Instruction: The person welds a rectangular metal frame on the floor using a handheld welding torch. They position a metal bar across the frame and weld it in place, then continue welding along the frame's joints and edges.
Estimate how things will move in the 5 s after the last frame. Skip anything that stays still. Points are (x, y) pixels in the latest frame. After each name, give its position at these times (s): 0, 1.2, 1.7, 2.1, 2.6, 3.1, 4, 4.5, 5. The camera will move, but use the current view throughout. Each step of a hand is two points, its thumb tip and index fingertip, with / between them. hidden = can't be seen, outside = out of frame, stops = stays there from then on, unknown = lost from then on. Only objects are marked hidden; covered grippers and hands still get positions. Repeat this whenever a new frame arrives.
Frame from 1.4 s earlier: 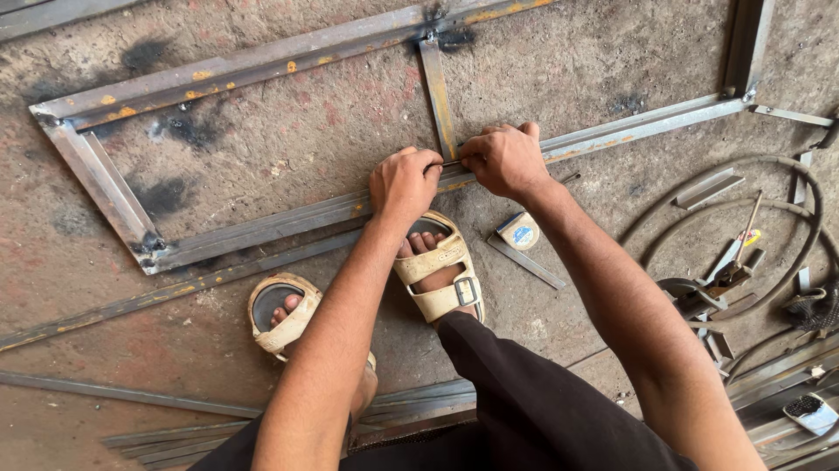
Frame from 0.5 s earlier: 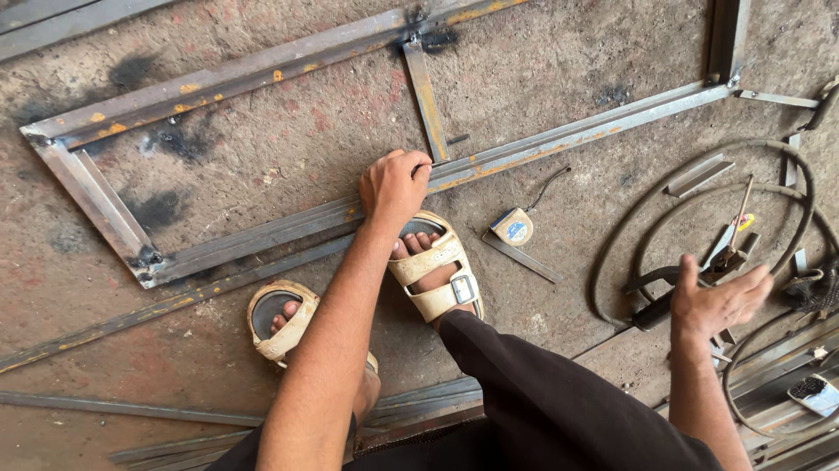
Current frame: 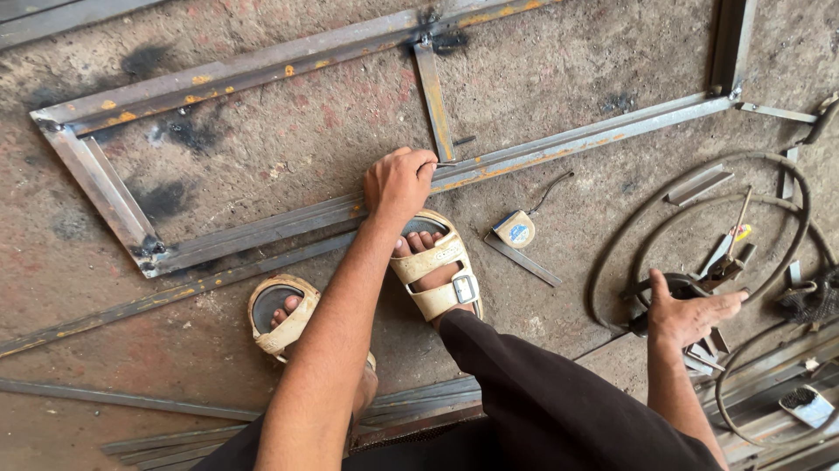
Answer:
black welding electrode holder with rod: (684, 290) (668, 304) (576, 303) (556, 303) (542, 304) (505, 320) (470, 298) (459, 301) (448, 304)
right hand: (648, 275)/(748, 296) (625, 313)/(705, 269) (579, 326)/(651, 255) (576, 321)/(643, 247) (581, 320)/(647, 248) (572, 326)/(641, 258) (532, 328)/(575, 258) stops

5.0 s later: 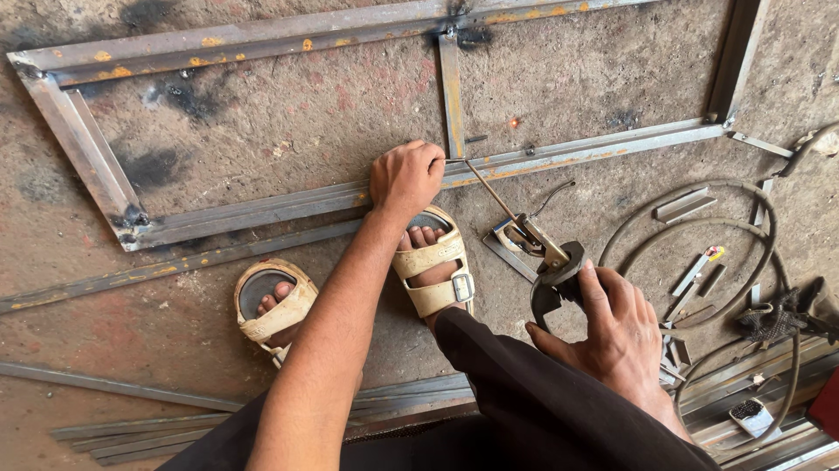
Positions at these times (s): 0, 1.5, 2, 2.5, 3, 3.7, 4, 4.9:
black welding electrode holder with rod: (561, 266) (580, 246) (563, 242) (559, 235) (556, 237) (558, 241) (555, 238) (560, 256)
left hand: (436, 156)/(436, 161) (289, 57)/(296, 53) (327, 466)/(315, 389) (322, 392)/(313, 323) (319, 373)/(310, 291) (318, 362)/(304, 279) (316, 359)/(304, 278) (303, 354)/(279, 298)
right hand: (536, 332)/(585, 262) (537, 309)/(607, 239) (526, 308)/(583, 240) (523, 305)/(576, 236) (524, 306)/(577, 236) (523, 303)/(581, 237) (525, 304)/(576, 235) (527, 314)/(563, 262)

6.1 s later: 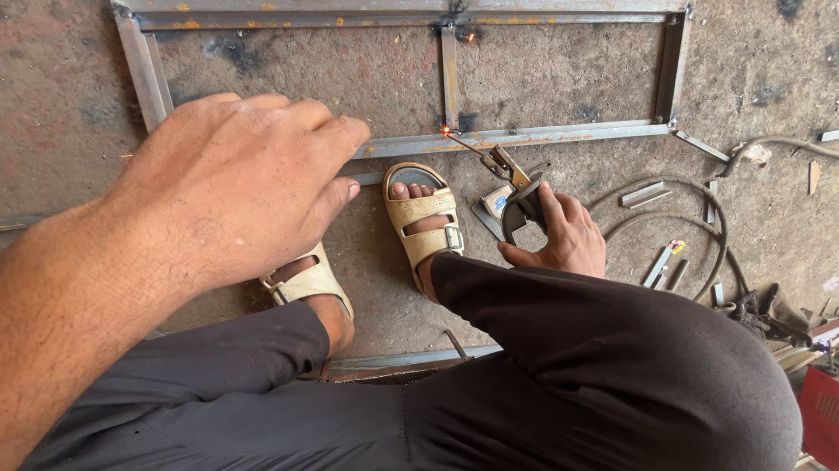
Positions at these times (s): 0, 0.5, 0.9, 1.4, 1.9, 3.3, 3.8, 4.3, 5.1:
black welding electrode holder with rod: (527, 190) (545, 191) (574, 195) (528, 200) (527, 200) (526, 198) (525, 191) stops
left hand: (348, 190)/(341, 135) (350, 185)/(339, 139) (351, 181)/(346, 132) (347, 180)/(339, 141) (347, 177)/(334, 145) (344, 176)/(330, 148) (340, 175)/(322, 150) (345, 182)/(327, 153) (338, 175)/(322, 149)
right hand: (505, 252)/(546, 186) (524, 238)/(553, 185) (547, 228)/(590, 190) (504, 255)/(548, 195) (503, 255)/(547, 196) (498, 252)/(542, 194) (499, 247)/(544, 189) (493, 247)/(533, 191) (496, 248)/(540, 190)

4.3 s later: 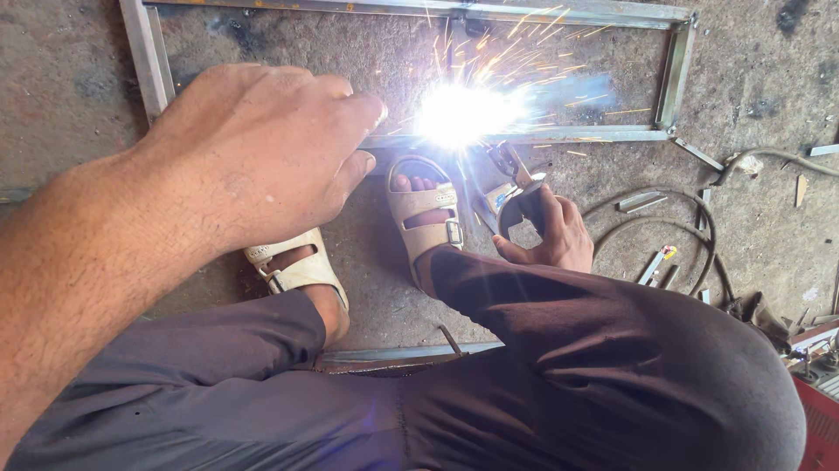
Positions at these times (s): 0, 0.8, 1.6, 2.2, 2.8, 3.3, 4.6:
black welding electrode holder with rod: (527, 187) (526, 186) (534, 181) (523, 186) (544, 191) (529, 183) (529, 184)
right hand: (496, 241)/(540, 186) (499, 242)/(546, 186) (497, 235)/(548, 182) (496, 243)/(542, 186) (537, 214)/(557, 193) (499, 237)/(545, 184) (497, 236)/(545, 185)

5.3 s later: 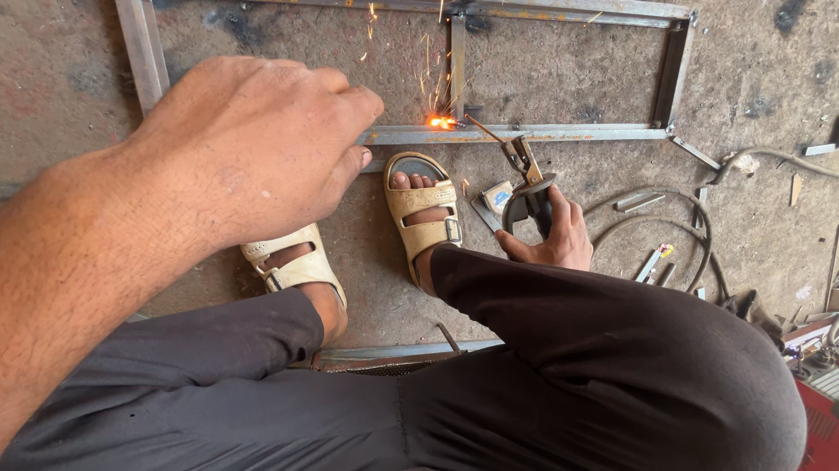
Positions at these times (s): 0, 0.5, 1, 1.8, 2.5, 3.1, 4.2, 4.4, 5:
right hand: (500, 236)/(551, 188) (498, 240)/(546, 190) (499, 232)/(552, 185) (489, 235)/(533, 182) (490, 233)/(537, 184) (488, 233)/(535, 183) (492, 236)/(539, 187) (491, 236)/(538, 187) (528, 222)/(569, 187)

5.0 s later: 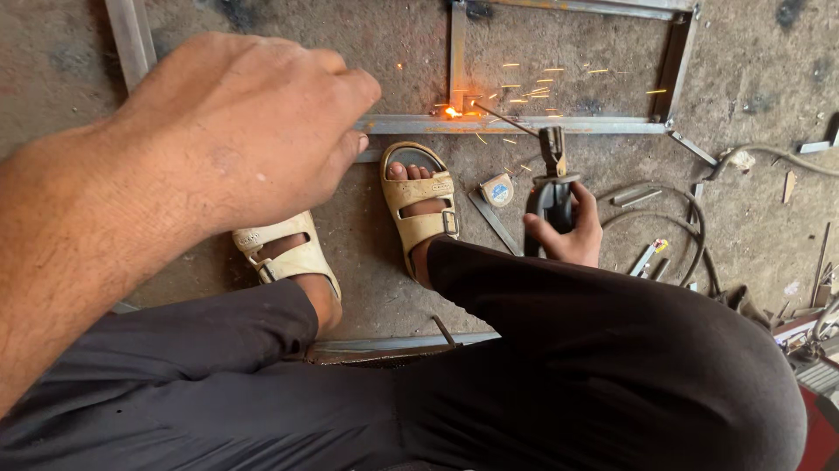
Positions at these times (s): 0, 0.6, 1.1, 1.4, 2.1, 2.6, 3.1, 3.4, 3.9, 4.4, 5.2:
black welding electrode holder with rod: (556, 181) (530, 183) (536, 183) (532, 189) (528, 191) (528, 191) (526, 188) (526, 187) (512, 197) (533, 189) (545, 180)
right hand: (531, 218)/(573, 183) (492, 232)/(546, 186) (509, 219)/(556, 186) (509, 226)/(557, 185) (504, 208)/(537, 205) (508, 205)/(536, 211) (506, 200)/(533, 209) (513, 199)/(531, 216) (499, 215)/(529, 204) (521, 199)/(533, 206) (552, 179)/(534, 201)

